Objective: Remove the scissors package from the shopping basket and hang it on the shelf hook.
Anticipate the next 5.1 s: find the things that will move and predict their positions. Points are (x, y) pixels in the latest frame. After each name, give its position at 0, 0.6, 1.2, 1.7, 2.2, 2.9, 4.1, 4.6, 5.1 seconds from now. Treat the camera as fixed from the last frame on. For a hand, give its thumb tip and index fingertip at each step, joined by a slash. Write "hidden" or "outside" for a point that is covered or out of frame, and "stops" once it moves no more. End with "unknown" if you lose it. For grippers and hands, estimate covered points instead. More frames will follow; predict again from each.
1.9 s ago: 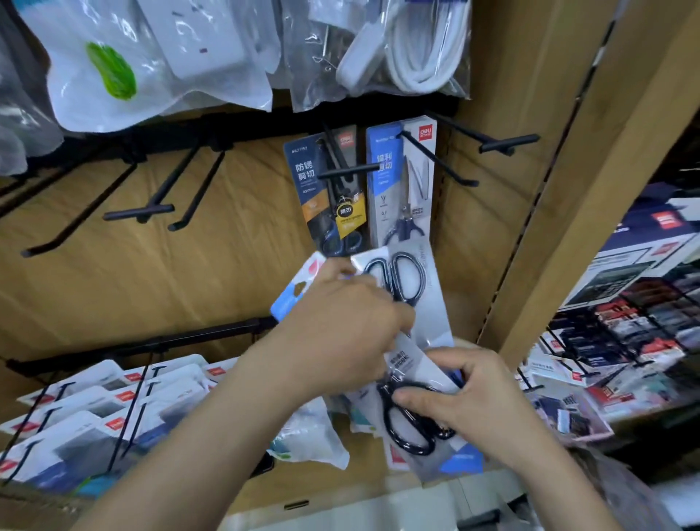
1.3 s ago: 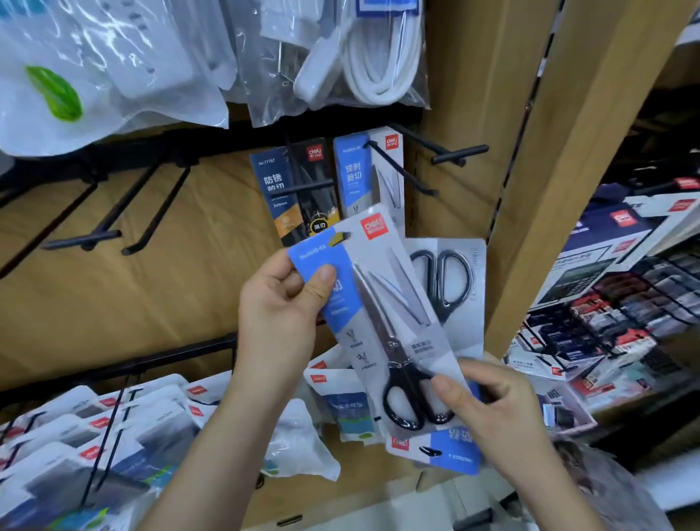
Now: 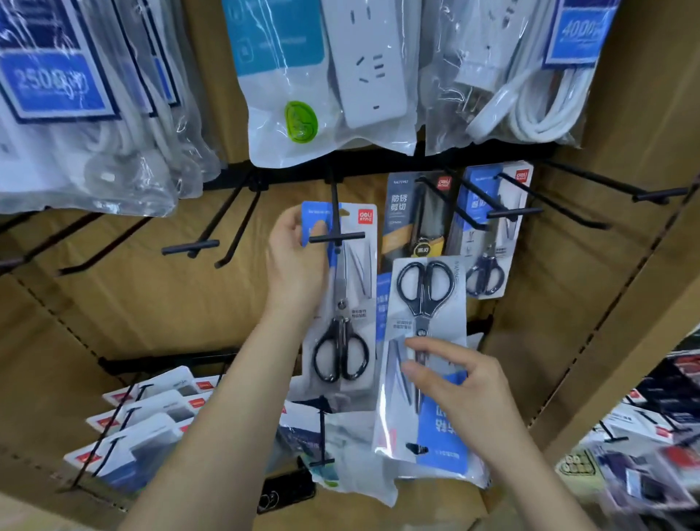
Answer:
blue-white scissors package: (340, 298) (335, 242) (320, 240) (320, 240) (320, 240) (320, 240) hidden hidden hidden
blue-white non-stick scissors package: (424, 356) (412, 331) (370, 307) (321, 339) (317, 349) (339, 288) (335, 264) (333, 232) (333, 232)
blue-white scissors package: (383, 307) (358, 289) (400, 425) (464, 350) (388, 412) (382, 387) (420, 379) (415, 369) (353, 340)
left hand: (326, 222)/(323, 205) (330, 223)/(331, 206) (368, 357)/(359, 335) (296, 357)/(292, 341) (335, 327)/(323, 301) (331, 256)/(328, 253) (316, 246)/(319, 255) (317, 264)/(328, 265) (314, 297)/(315, 301)
right hand: (405, 358)/(404, 341) (410, 349)/(457, 277) (414, 339)/(397, 311) (490, 356)/(482, 347) (414, 411)/(418, 418) (417, 391)/(406, 384) (443, 369)/(435, 365) (439, 351)/(431, 367) (405, 395)/(387, 393)

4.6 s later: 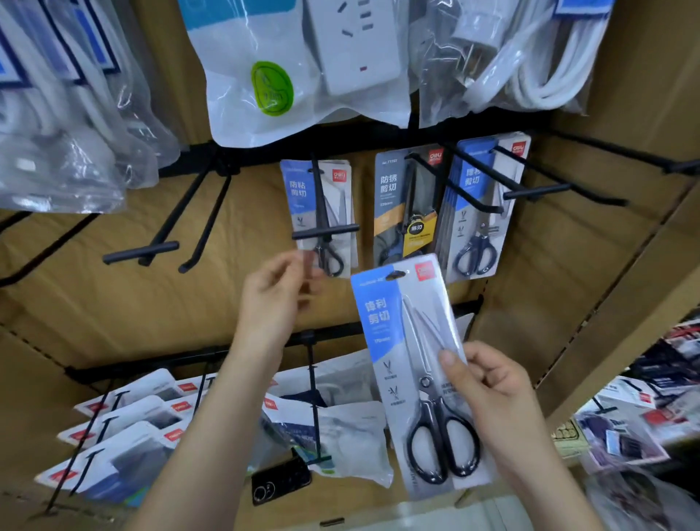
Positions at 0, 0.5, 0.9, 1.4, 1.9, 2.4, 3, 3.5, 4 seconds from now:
blue-white scissors package: (421, 372) (353, 351) (341, 334) (333, 332) (326, 267) (318, 247) (319, 238) hidden hidden
left hand: (303, 256)/(315, 257) (303, 301)/(306, 308) (290, 273)/(294, 275) (292, 242)/(290, 242) (306, 251)/(311, 272) (301, 245)/(304, 247) (259, 388)/(283, 392) outside unknown
right hand: (443, 347)/(434, 362) (406, 392)/(387, 392) (399, 375)/(382, 398) (387, 370)/(370, 412) (391, 336)/(393, 333) (373, 342)/(371, 309) (406, 361)/(389, 358) outside outside

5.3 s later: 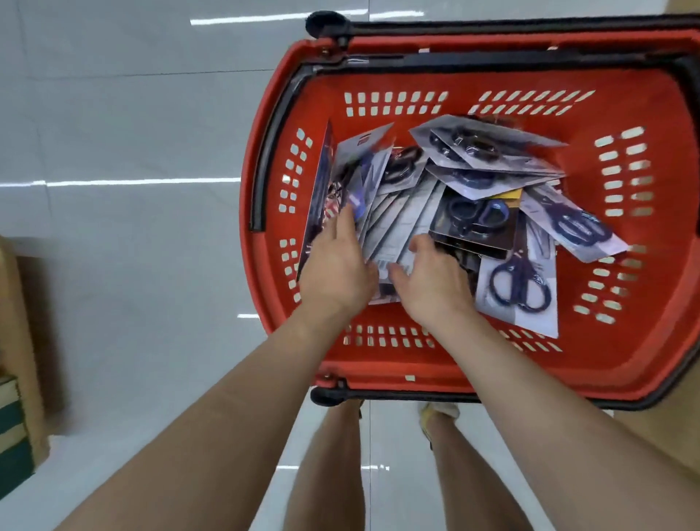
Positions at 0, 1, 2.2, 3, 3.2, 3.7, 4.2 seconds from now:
blue-white scissors package: hidden hidden hidden hidden hidden (471, 222) (507, 356)
blue-white non-stick scissors package: hidden hidden hidden (541, 232) (547, 218) (546, 208) (588, 246)
dark blue-yellow scissors package: hidden hidden (507, 225) (538, 337) (531, 325) (536, 322) (579, 375)
white scissors package with yellow sticker: hidden (417, 158) hidden (589, 186) stops
white scissors package with pink sticker: hidden (284, 186) (378, 236) stops
left hand: (369, 263)/(349, 208) (307, 221)/(295, 183) (467, 272)/(437, 193) (497, 328)/(538, 271) (523, 252)/(501, 237) (552, 266)/(490, 251) (531, 289)/(539, 277)
right hand: (393, 259)/(413, 244) outside (493, 268)/(527, 234) (543, 293)/(544, 266) (567, 267)/(546, 279) (540, 247)/(525, 260) (549, 292)/(561, 270)

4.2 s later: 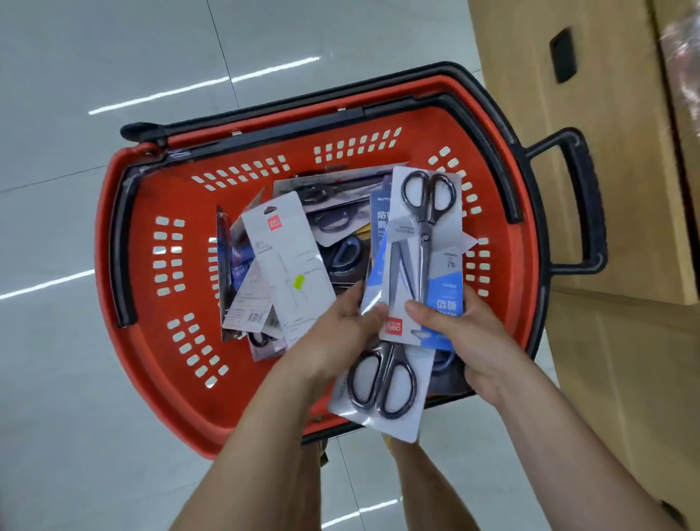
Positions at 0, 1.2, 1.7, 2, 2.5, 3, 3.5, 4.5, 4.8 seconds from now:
blue-white non-stick scissors package: hidden (405, 227) (470, 135) hidden hidden hidden hidden hidden hidden
blue-white non-stick scissors package: (424, 257) (518, 181) (619, 155) hidden hidden hidden hidden hidden hidden
dark blue-yellow scissors package: (446, 372) (497, 424) outside hidden hidden hidden hidden hidden hidden
left hand: (388, 308)/(395, 294) (260, 433)/(296, 393) (204, 437)/(232, 420) (410, 433)/(436, 375) unknown
right hand: (403, 307)/(415, 282) (470, 289)/(500, 222) (531, 365)/(563, 195) unknown

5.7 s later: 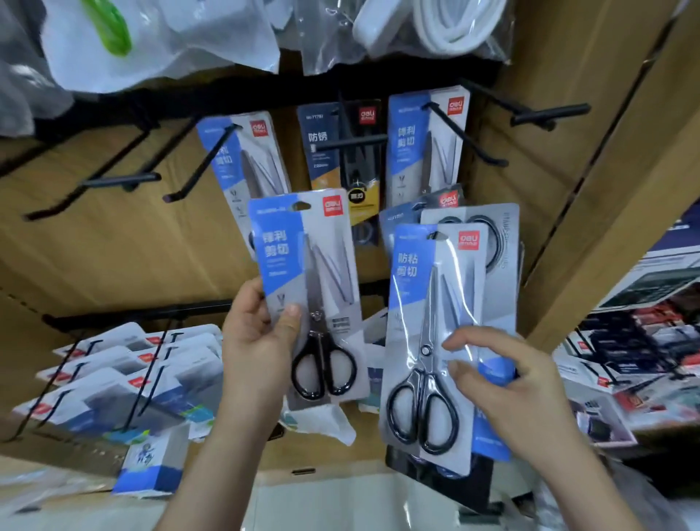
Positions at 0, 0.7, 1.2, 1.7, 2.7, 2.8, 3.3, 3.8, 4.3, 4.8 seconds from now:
blue-white scissors package: (310, 296) (184, 297) (240, 203) (137, 177) (137, 177) (137, 177) (137, 177) hidden hidden hidden
blue-white non-stick scissors package: (432, 345) (286, 375) (307, 357) (307, 339) (262, 342) (251, 345) (177, 321) (233, 218) (197, 189) (197, 189)
blue-white non-stick scissors package: (498, 301) (388, 307) (416, 304) (410, 312) (403, 360) (403, 350) (362, 346) (350, 346) (354, 337) (371, 335)
dark blue-yellow scissors package: (448, 480) (327, 509) (331, 495) (317, 485) (363, 497) (365, 502) (331, 505) (315, 502) (313, 486) (319, 488)
left hand: (298, 304)/(297, 279) (200, 279)/(143, 217) (238, 217)/(232, 181) (340, 354)/(328, 309) (257, 348)/(279, 340) (239, 355)/(254, 355) (180, 330)/(189, 316) (226, 247)/(220, 188) (334, 356)/(326, 288) (313, 339)/(325, 317)
right hand: (445, 365)/(445, 353) (345, 375)/(330, 367) (364, 367)/(347, 347) (363, 345)/(430, 258) (394, 365)/(437, 292) (393, 364)/(441, 285) (354, 366)/(391, 278) (344, 363)/(382, 272) (352, 349)/(388, 283) (395, 322)/(403, 296)

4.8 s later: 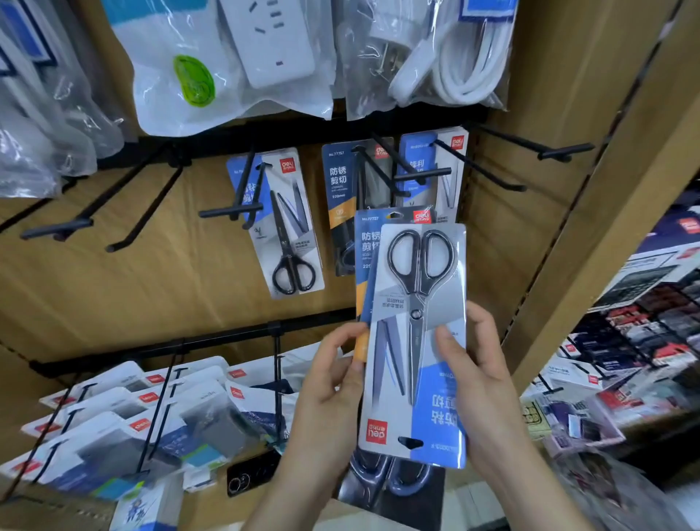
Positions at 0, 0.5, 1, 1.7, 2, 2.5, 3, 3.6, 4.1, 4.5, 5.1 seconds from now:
blue-white non-stick scissors package: (416, 342) (392, 330) (338, 347) (327, 407) (350, 400) (338, 405) (255, 353) (258, 316) (274, 260) (274, 220) (274, 220)
dark blue-yellow scissors package: (392, 487) (410, 472) (463, 376) (404, 414) (425, 480) (416, 472) (393, 394) (388, 378) (392, 363) (388, 363) (360, 357)
dark blue-yellow scissors package: hidden hidden (467, 240) (343, 281) (332, 282) (314, 284) (350, 262) (346, 238) (368, 218) (359, 214) (411, 307)
left hand: (363, 350)/(374, 328) (364, 355)/(377, 361) (302, 356)/(317, 368) (340, 336)/(319, 298) (387, 327)/(373, 251) (307, 311)/(301, 305) (213, 267)/(200, 259) (230, 227)/(207, 205) (264, 256)/(251, 211) (274, 253)/(267, 224) (334, 350)/(351, 346)
right hand: (437, 328)/(442, 304) (443, 332)/(422, 307) (458, 355)/(460, 337) (375, 441)/(380, 389) (364, 416)/(357, 389) (359, 431)/(357, 411) (382, 387)/(385, 380) (385, 366)/(386, 359) (396, 347)/(425, 279) (382, 337)/(411, 281) (414, 309)/(384, 314)

